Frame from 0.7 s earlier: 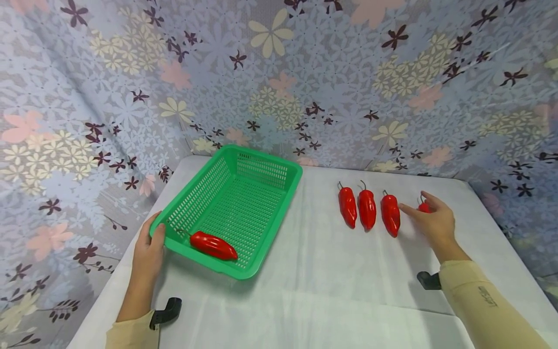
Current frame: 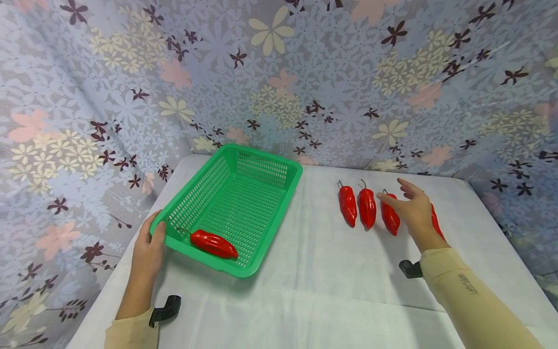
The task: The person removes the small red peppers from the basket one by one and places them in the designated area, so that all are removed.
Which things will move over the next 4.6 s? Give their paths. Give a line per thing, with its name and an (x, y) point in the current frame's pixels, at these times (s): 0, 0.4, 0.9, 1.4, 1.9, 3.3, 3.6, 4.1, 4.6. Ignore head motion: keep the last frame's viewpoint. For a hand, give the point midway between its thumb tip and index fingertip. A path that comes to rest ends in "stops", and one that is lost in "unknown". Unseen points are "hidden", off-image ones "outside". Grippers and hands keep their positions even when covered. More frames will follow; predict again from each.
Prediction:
right hand: (397, 186) (376, 179) (349, 172) (329, 171) (310, 173) (243, 191) (235, 201) (221, 222) (221, 231)

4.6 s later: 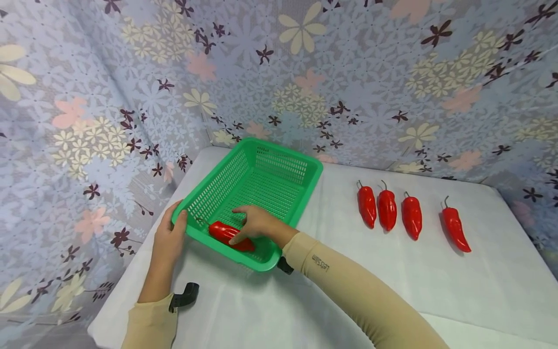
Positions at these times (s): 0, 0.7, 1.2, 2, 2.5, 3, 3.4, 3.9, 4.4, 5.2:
small red pepper: (232, 237) (231, 238) (232, 232) (240, 213) (255, 196) (275, 185) (292, 180) (318, 174) (344, 180) (338, 199)
right hand: (239, 225) (238, 230) (238, 225) (248, 208) (263, 193) (284, 183) (301, 176) (329, 171) (355, 177) (347, 197)

